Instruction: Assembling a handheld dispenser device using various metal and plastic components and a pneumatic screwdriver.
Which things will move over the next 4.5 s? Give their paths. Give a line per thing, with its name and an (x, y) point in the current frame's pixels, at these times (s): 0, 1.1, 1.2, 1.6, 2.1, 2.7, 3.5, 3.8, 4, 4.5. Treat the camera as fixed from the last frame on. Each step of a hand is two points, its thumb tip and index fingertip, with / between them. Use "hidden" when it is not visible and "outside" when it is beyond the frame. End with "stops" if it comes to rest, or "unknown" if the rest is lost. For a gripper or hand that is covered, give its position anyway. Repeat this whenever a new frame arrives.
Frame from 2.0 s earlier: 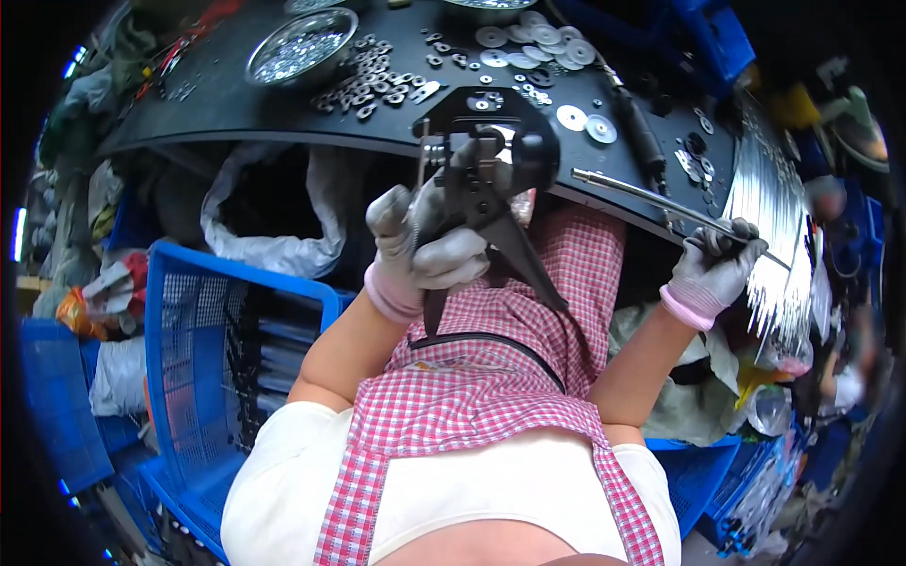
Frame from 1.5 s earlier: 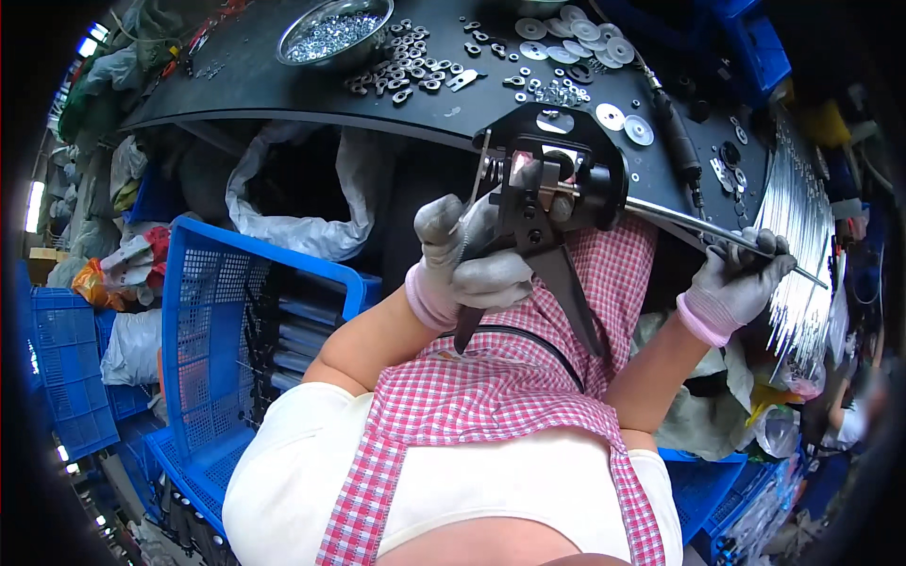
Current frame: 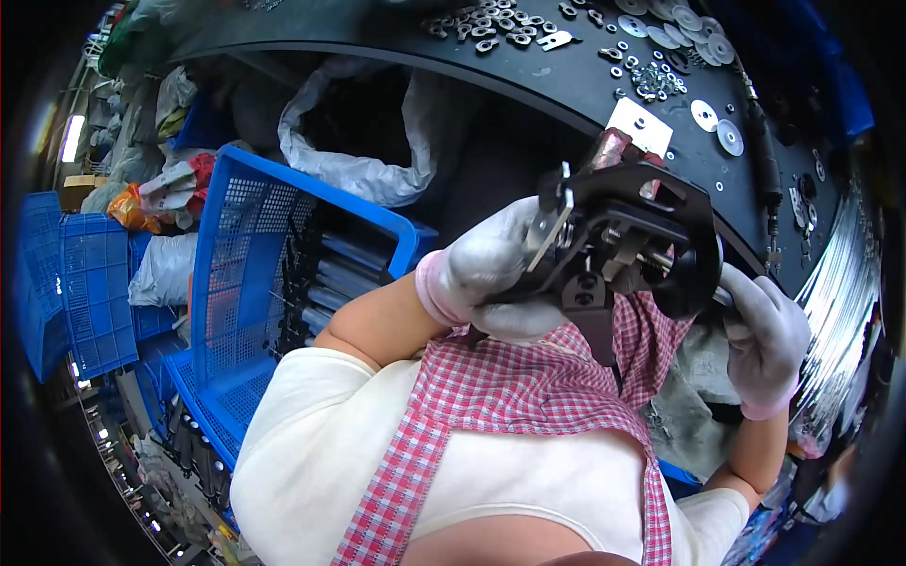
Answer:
black dispenser gun frame with trigger: (609, 255) (605, 304) (610, 301) (609, 306) (601, 296) (625, 325) (607, 278) (629, 327) (598, 275) (538, 201)
long steel rod: (722, 296) (702, 329) (711, 328) (710, 342) (661, 302) (672, 300) (685, 298) (592, 302) (562, 239) (518, 165)
left hand: (481, 269)/(633, 212) (547, 263)/(643, 255) (542, 279)/(645, 263) (554, 305)/(635, 272) (531, 297)/(630, 266) (561, 332)/(648, 296) (558, 270)/(626, 277) (582, 331)/(639, 316) (531, 268)/(618, 264) (479, 178)/(563, 177)
right hand: (718, 312)/(718, 268) (691, 345)/(679, 300) (701, 337)/(688, 293) (702, 338)/(690, 289) (683, 336)/(667, 307) (677, 363)/(668, 320) (693, 308)/(682, 268) (667, 354)/(642, 337) (691, 330)/(677, 317) (717, 281)/(713, 265)

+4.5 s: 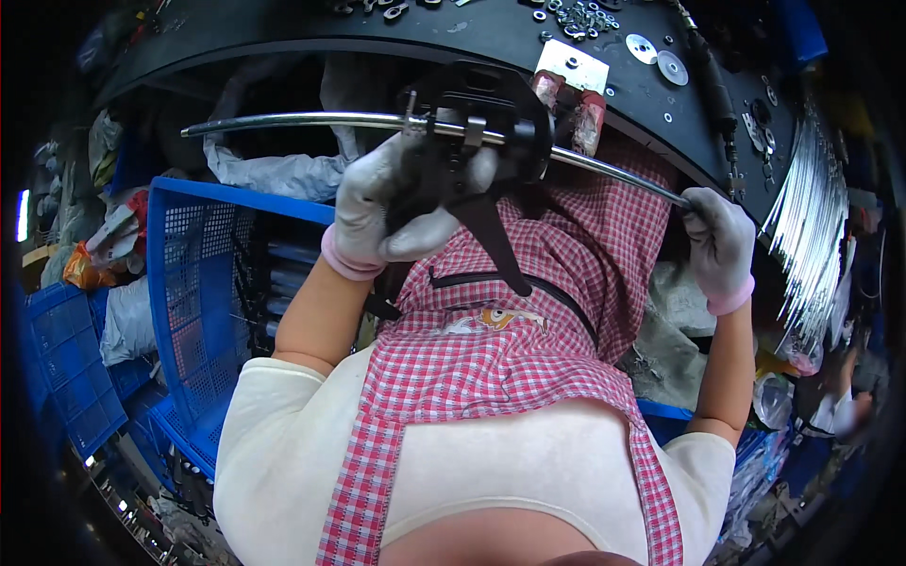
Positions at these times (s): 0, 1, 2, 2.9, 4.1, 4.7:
black dispenser gun frame with trigger: (464, 163) (555, 189) (832, 400) (533, 166) (538, 156) (538, 156)
long steel rod: (439, 129) (365, 139) (682, 160) hidden (627, 226) (627, 226)
left hand: (393, 151)/(489, 132) (494, 179)/(584, 184) (669, 390)/(691, 370) (546, 126)/(552, 69) (522, 88)/(559, 61) outside
right hand: (681, 216)/(674, 200) (610, 208)/(624, 180) (847, 348)/(845, 302) (565, 108)/(575, 87) (702, 319)/(711, 313) (684, 293)/(657, 277)

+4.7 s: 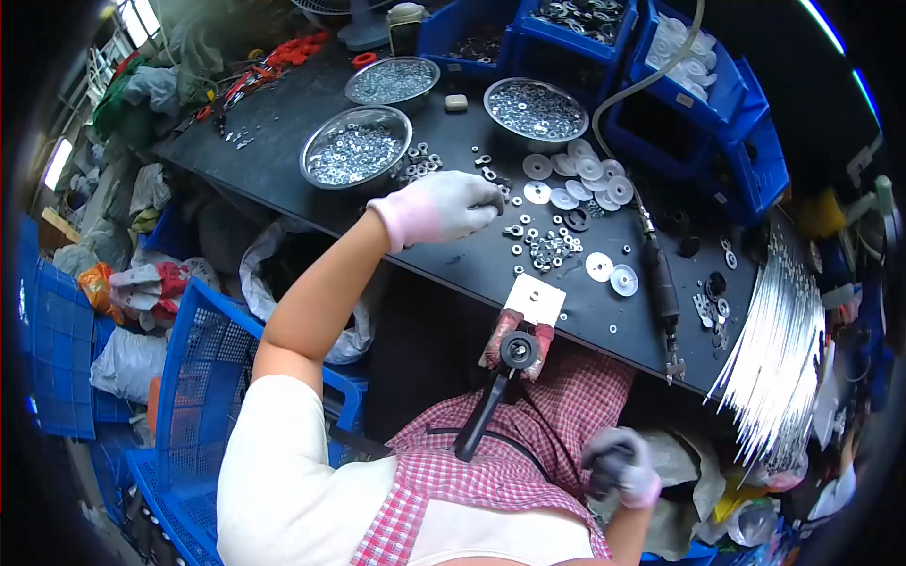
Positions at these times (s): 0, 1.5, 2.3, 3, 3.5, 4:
black ribbed plastic collar: (606, 467) hidden hidden (454, 420) (533, 410) (545, 407)
handful of metal springs: hidden hidden hidden (494, 110) (480, 131) (475, 136)
left hand: (494, 212)/(498, 204) (581, 94)/(573, 79) (578, 86)/(574, 71) (470, 98)/(469, 95) (467, 126)/(457, 108) (467, 97)/(468, 80)
right hand: (613, 462)/(595, 451) (466, 410)/(459, 408) (498, 369)/(490, 370) (459, 411)/(450, 411) (515, 393)/(498, 393) (544, 387)/(521, 383)

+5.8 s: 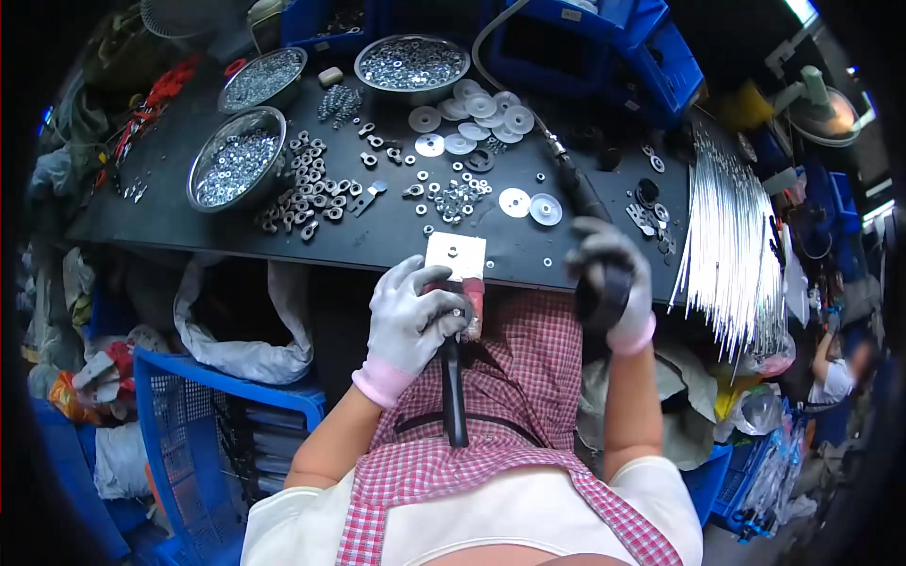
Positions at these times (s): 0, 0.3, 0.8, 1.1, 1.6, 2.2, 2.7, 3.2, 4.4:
black ribbed plastic collar: (602, 294) (489, 281) (430, 330) (376, 295) (428, 302) (419, 305) (477, 304) (484, 298) (483, 286)
black perforated plastic disc insert: hidden hidden hidden hidden hidden hidden (592, 125) (475, 281) (463, 287)
left hand: (466, 324)/(459, 305) (510, 341)/(462, 254) (455, 386)/(405, 279) (376, 346)/(336, 262) (427, 365)/(386, 257) (448, 356)/(390, 258) (483, 333)/(481, 272) (490, 330)/(452, 246) (495, 321)/(449, 251)
right hand: (586, 267)/(581, 251) (517, 264)/(494, 228) (542, 107)/(556, 98) (550, 126)/(537, 112) (459, 316)/(456, 249) (618, 142)/(634, 127) (586, 129)/(589, 113) (487, 297)/(465, 276) (473, 334)/(457, 305)

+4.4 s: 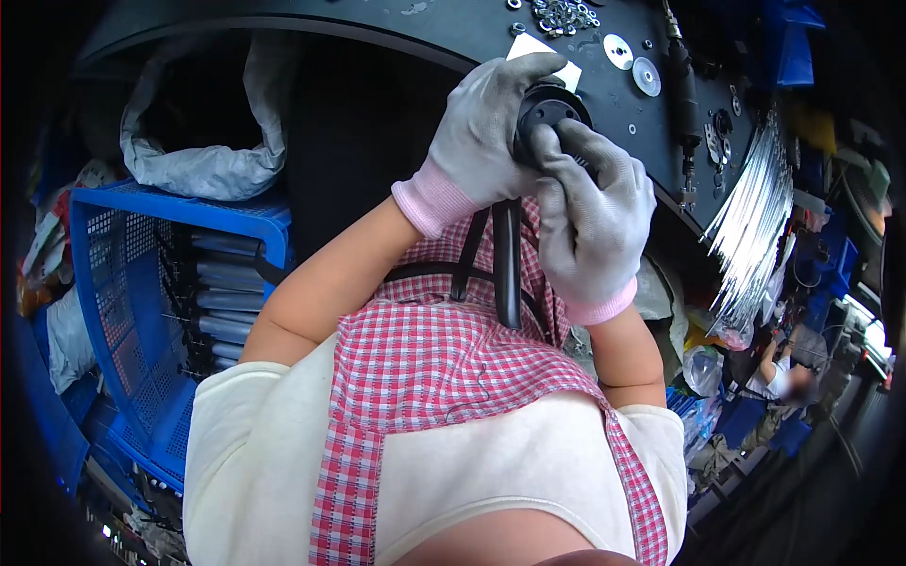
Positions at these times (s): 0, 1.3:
black dispenser gun frame with trigger: (507, 226) (508, 193)
left hand: (569, 175)/(550, 68) (470, 156)/(469, 148)
right hand: (551, 183)/(547, 139) (467, 189)/(461, 179)

